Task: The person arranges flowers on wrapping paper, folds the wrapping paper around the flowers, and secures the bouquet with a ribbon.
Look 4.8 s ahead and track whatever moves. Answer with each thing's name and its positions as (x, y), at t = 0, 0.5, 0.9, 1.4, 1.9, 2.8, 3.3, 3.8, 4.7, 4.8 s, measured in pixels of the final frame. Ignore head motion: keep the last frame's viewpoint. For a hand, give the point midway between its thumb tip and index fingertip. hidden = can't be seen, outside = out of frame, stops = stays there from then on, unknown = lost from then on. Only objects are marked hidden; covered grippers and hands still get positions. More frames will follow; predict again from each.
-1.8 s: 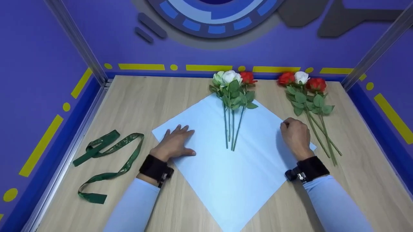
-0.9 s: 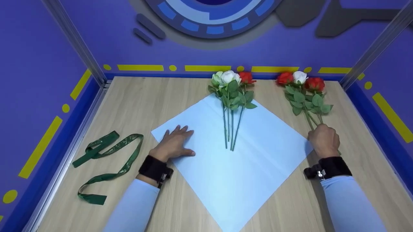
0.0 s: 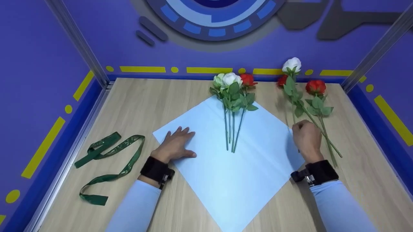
white rose: (292, 95) (253, 96) (245, 98) (240, 100) stops
right hand: (297, 130) (255, 129) (242, 130) (240, 133) (239, 133) (238, 135) (248, 134) (291, 134) (330, 147) (331, 147)

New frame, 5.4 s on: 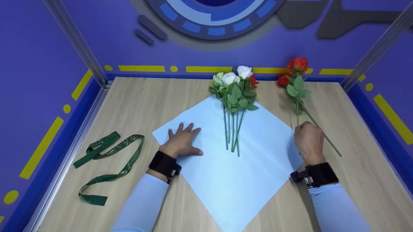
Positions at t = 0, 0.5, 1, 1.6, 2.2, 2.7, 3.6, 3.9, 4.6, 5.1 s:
red rose: (297, 95) (259, 96) (250, 101) (248, 103) (250, 103) (252, 105) stops
right hand: (301, 134) (258, 128) (247, 129) (243, 132) (246, 132) (246, 134) (246, 132) (246, 132) (254, 133) (286, 130)

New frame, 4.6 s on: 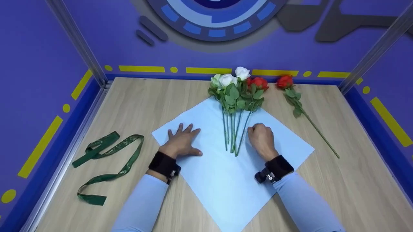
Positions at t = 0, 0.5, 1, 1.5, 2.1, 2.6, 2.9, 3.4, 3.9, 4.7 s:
red rose: (299, 106) (299, 106) (299, 105) (296, 105) (265, 93) (249, 98) stops
right hand: (253, 134) (285, 131) (319, 138) (320, 141) (268, 128) (245, 131) (245, 131) (241, 133) (245, 134) (267, 159)

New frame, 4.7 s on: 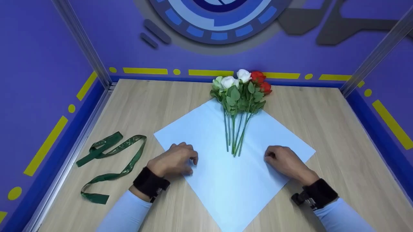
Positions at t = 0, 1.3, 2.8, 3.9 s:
blue and pink wrapping paper: (233, 151) (233, 147) (235, 136) (235, 134)
left hand: (195, 172) (198, 157) (190, 150) (188, 149)
right hand: (268, 161) (284, 178) (289, 157) (290, 158)

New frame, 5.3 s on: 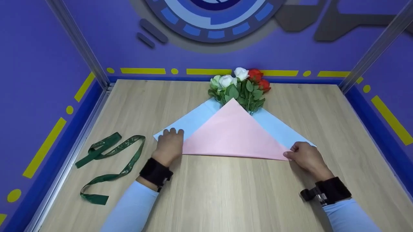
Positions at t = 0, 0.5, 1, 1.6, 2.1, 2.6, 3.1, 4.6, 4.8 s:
left hand: (182, 144) (225, 154) (225, 153) (225, 153) (225, 154) (225, 154) (225, 154) (185, 144) (229, 163)
right hand: (289, 157) (290, 157) (288, 154) (243, 158) (240, 168) (259, 168) (284, 165) (238, 169) (238, 169)

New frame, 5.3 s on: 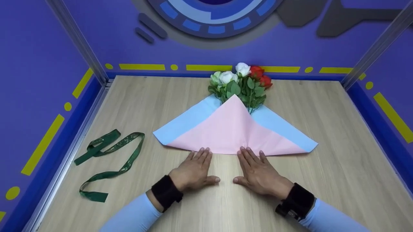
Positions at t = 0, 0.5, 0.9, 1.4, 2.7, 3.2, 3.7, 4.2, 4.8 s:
left hand: (217, 167) (184, 161) (194, 154) (174, 141) (178, 126) (185, 138) (219, 143) stops
right hand: (239, 167) (239, 167) (238, 164) (233, 161) stops

